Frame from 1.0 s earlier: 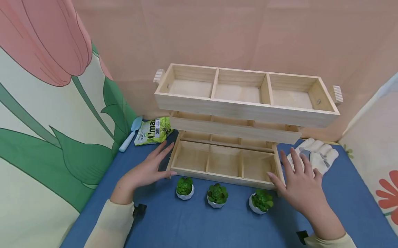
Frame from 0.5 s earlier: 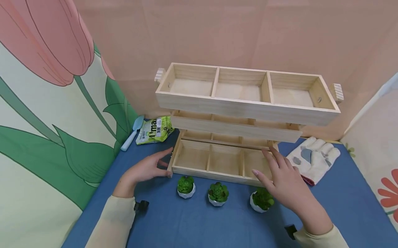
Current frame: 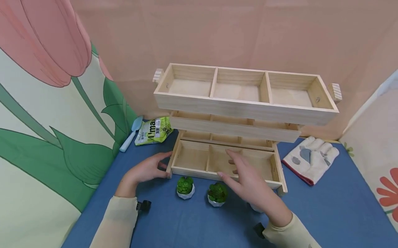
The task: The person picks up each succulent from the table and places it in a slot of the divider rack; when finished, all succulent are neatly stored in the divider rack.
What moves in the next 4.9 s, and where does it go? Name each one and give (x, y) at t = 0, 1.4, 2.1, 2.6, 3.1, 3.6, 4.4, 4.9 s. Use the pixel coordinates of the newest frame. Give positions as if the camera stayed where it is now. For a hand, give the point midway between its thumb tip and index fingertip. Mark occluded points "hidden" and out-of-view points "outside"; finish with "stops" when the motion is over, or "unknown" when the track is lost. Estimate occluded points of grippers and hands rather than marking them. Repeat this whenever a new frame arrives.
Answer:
right hand: (219, 162) (184, 178) (183, 181) (182, 185) (183, 185) (182, 186) (178, 188) (177, 186)

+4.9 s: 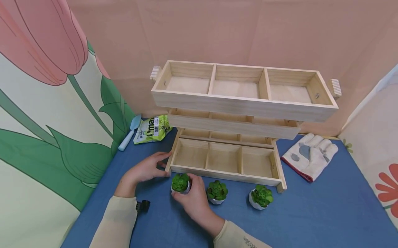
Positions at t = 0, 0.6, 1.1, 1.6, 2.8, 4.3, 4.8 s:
small succulent in white pot: (181, 185) (180, 181) (183, 170) (186, 162) (190, 145) (186, 152) (187, 152)
right hand: (176, 185) (174, 181) (179, 170) (181, 163) (185, 146) (185, 151) (185, 151)

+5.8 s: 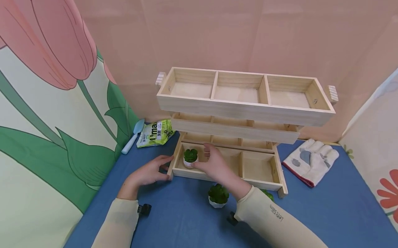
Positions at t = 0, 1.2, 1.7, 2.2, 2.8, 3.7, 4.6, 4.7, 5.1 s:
right hand: (195, 153) (226, 175) (221, 190) (219, 194) (217, 194) stops

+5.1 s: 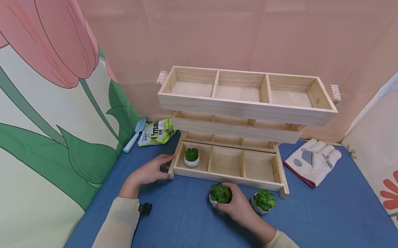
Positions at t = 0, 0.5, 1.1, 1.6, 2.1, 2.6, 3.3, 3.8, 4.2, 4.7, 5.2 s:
dark green succulent in white pot: (220, 195) (220, 194) (220, 191) (221, 183) (224, 173) (226, 163) (226, 157) stops
right hand: (216, 195) (215, 194) (216, 192) (217, 182) (221, 172) (221, 163) (219, 158) (219, 157) (218, 159) stops

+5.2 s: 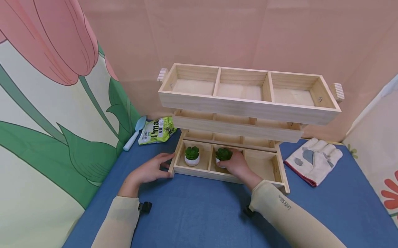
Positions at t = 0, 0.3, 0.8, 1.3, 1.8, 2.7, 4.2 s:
right hand: (218, 160) (217, 160) (223, 152) (227, 151) (237, 155) (262, 172) (259, 198)

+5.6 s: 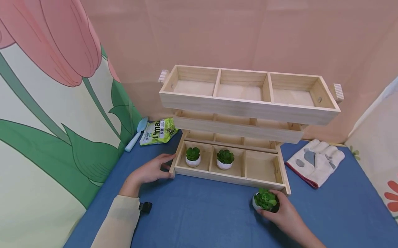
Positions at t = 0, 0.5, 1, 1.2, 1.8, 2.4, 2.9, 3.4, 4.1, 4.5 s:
bright green succulent in white pot: (265, 201) (266, 198) (267, 197) (268, 196) (273, 187) (276, 175) (272, 165) (268, 160) (261, 162) (259, 161)
right hand: (260, 199) (261, 197) (262, 195) (263, 194) (269, 185) (271, 173) (268, 165) (264, 160) (256, 161) (254, 162)

